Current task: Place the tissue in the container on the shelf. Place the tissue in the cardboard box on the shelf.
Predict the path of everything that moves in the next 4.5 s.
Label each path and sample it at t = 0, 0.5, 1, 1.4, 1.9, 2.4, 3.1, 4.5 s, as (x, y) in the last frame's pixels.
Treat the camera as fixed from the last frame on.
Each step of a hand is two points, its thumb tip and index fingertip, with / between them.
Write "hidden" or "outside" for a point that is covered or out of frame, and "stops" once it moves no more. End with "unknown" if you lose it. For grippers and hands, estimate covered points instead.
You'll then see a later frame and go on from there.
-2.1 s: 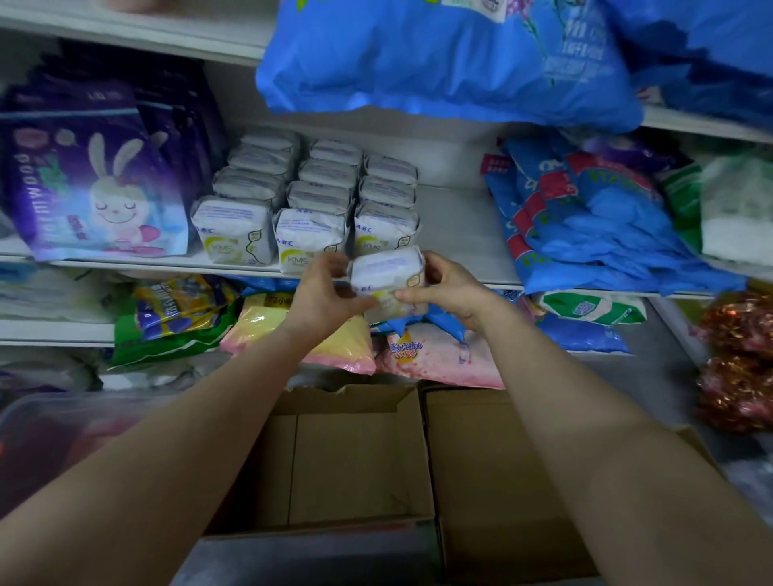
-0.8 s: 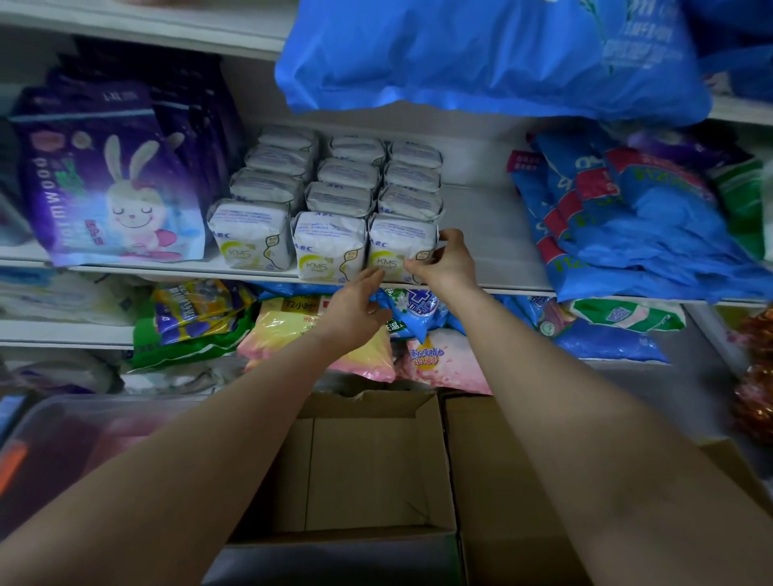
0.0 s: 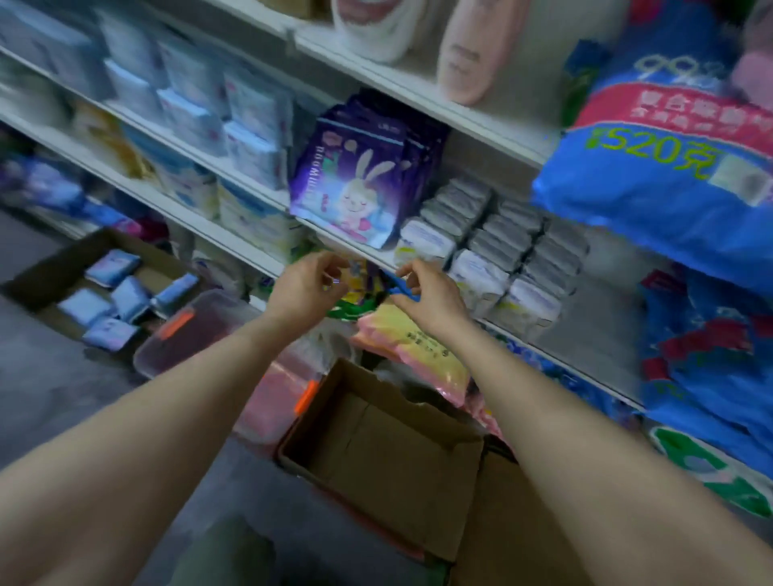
light blue tissue pack: (130, 297) (130, 297) (130, 297) (130, 297) (125, 300) (105, 273) (110, 213) (593, 429)
light blue tissue pack: (85, 306) (85, 306) (85, 306) (85, 306) (82, 305) (87, 279) (78, 220) (521, 367)
left hand: (346, 289)/(344, 270) (70, 243)/(68, 236) (43, 269)/(37, 250) (75, 294)/(64, 280) (108, 301)/(75, 292) (83, 270)/(87, 276) (71, 201)/(81, 208) (534, 352)/(526, 328)
right hand: (391, 297)/(398, 278) (153, 258)/(160, 241) (116, 265)/(112, 246) (122, 287)/(128, 274) (121, 306)/(141, 291) (90, 257)/(113, 275) (108, 194)/(134, 207) (607, 423)/(633, 424)

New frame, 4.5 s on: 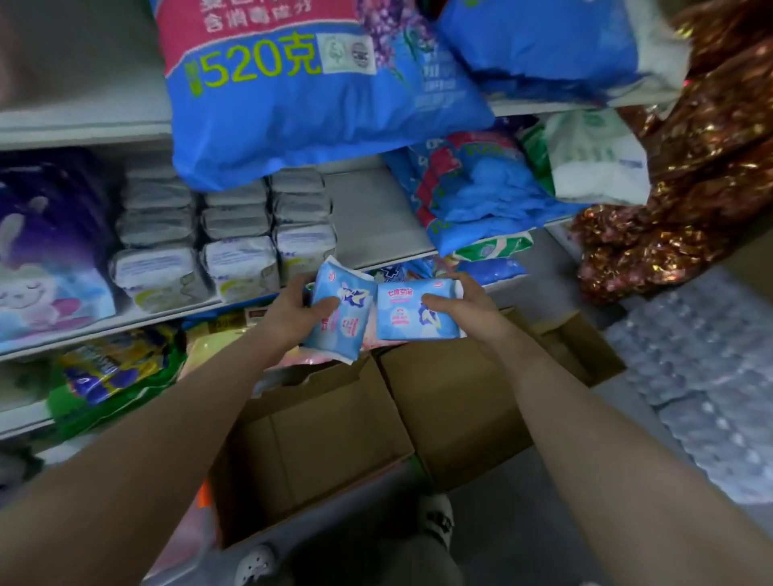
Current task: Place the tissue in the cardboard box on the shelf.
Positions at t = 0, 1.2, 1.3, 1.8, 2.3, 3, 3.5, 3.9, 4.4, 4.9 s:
light blue tissue pack: (418, 309) (346, 169) (346, 166) (352, 152) (352, 152) (352, 152) (352, 152) (352, 152) hidden hidden
light blue tissue pack: (341, 311) (383, 235) (381, 235) (378, 202) (353, 178) (363, 175) (363, 175) (363, 175) hidden hidden
left hand: (338, 295)/(319, 276) (373, 217)/(356, 207) (371, 217)/(355, 207) (376, 198)/(371, 174) (365, 228)/(358, 203) (378, 228)/(366, 206) (323, 304)/(302, 286) (32, 545)/outside outside outside
right hand: (421, 299)/(436, 282) (369, 157)/(365, 144) (369, 155)/(371, 136) (392, 205)/(370, 194) (369, 178)/(371, 160) (395, 208)/(381, 182) (383, 282)/(359, 262) (164, 426)/(118, 412) outside outside

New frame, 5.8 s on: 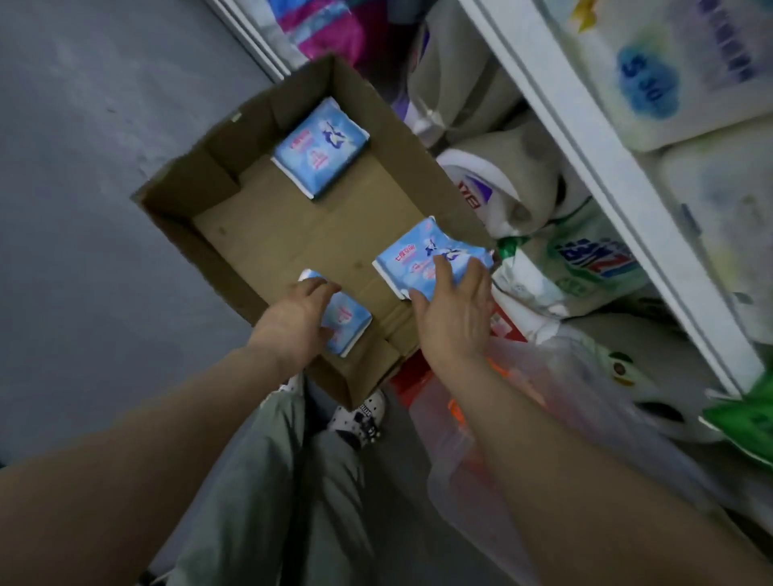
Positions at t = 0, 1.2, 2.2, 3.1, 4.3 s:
light blue tissue pack: (453, 261) (429, 251) hidden hidden outside
light blue tissue pack: (337, 314) (358, 283) hidden hidden outside
left hand: (329, 332)/(335, 283) (351, 283)/(334, 243) unknown
right hand: (416, 286)/(442, 254) (413, 278)/(439, 223) unknown

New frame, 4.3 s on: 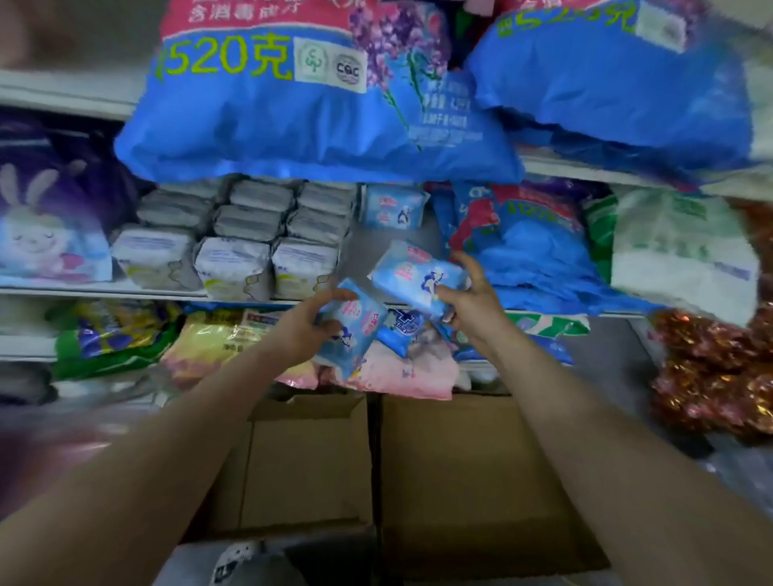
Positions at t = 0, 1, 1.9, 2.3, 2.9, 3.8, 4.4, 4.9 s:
light blue tissue pack: (417, 278) (396, 218) (396, 218) (396, 218) (396, 218) (396, 218) hidden hidden
light blue tissue pack: (349, 327) (392, 299) (408, 234) (393, 252) (394, 244) (402, 257) hidden hidden
left hand: (335, 325)/(358, 301) (371, 288)/(384, 272) (393, 257)/(384, 242) (380, 278)/(380, 256) (386, 279)/(382, 254) (258, 342)/(250, 320) outside outside
right hand: (434, 292)/(444, 255) (403, 253)/(395, 246) (399, 259)/(412, 235) (411, 258)/(398, 229) (418, 244)/(418, 210) (319, 322)/(299, 294) outside outside

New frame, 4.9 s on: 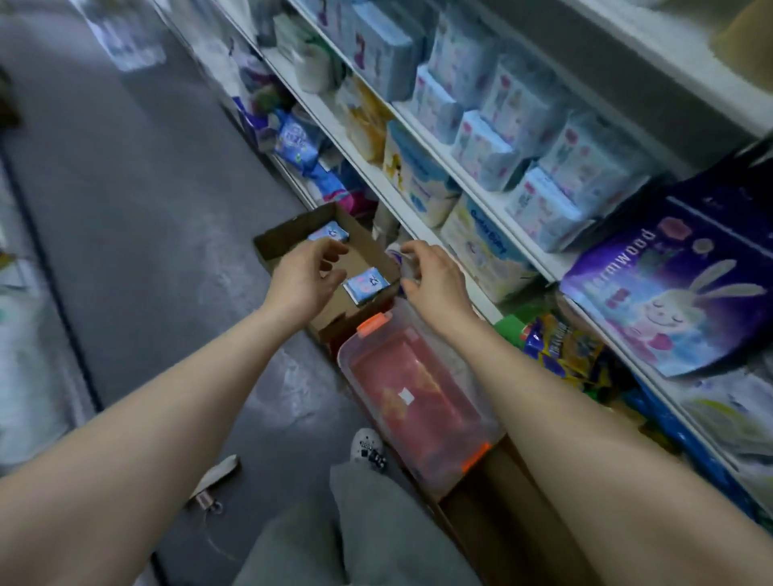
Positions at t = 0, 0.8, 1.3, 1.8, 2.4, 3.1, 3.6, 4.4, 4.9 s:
light blue tissue pack: (366, 285) (366, 285) (362, 279) (333, 265) (349, 277) (362, 234) (406, 225) outside outside
light blue tissue pack: (329, 234) (329, 234) (329, 234) (330, 234) (328, 251) (323, 213) (372, 180) (638, 530) outside
left hand: (344, 272)/(345, 254) (303, 216)/(306, 204) (319, 257)/(325, 240) (326, 246)/(325, 232) (324, 256)/(327, 244) (315, 208)/(323, 201) (356, 170)/(367, 162) (616, 514)/(659, 536) outside
right hand: (408, 278)/(403, 248) (343, 238)/(346, 224) (356, 278)/(365, 265) (338, 263)/(349, 254) (346, 275)/(363, 274) (364, 246)/(378, 225) (400, 246)/(432, 222) outside outside

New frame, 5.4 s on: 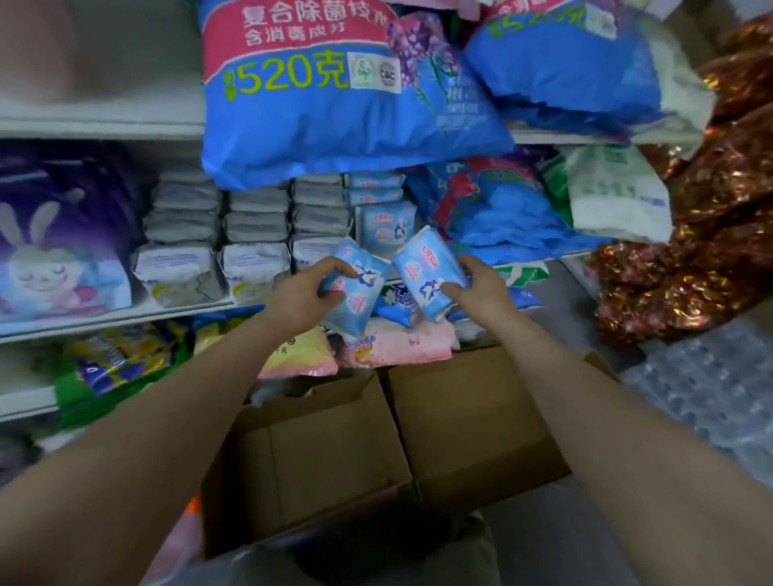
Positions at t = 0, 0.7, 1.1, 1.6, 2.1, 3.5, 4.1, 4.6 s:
light blue tissue pack: (430, 272) (406, 239) (426, 241) (433, 229) (433, 229) (433, 229) hidden hidden
light blue tissue pack: (354, 286) (373, 307) (397, 301) (408, 284) (401, 254) (395, 236) (404, 245) (409, 244)
left hand: (338, 290)/(350, 278) (358, 306)/(365, 297) (388, 300)/(384, 276) (396, 278)/(395, 259) (393, 288)/(385, 243) (380, 240)/(378, 205) (401, 253)/(383, 202) (405, 248)/(387, 196)
right hand: (444, 286)/(452, 265) (412, 238)/(391, 218) (432, 245)/(410, 220) (419, 287)/(420, 270) (409, 261)/(420, 230) (412, 244)/(403, 209) (407, 214)/(391, 189) (374, 183)/(364, 189)

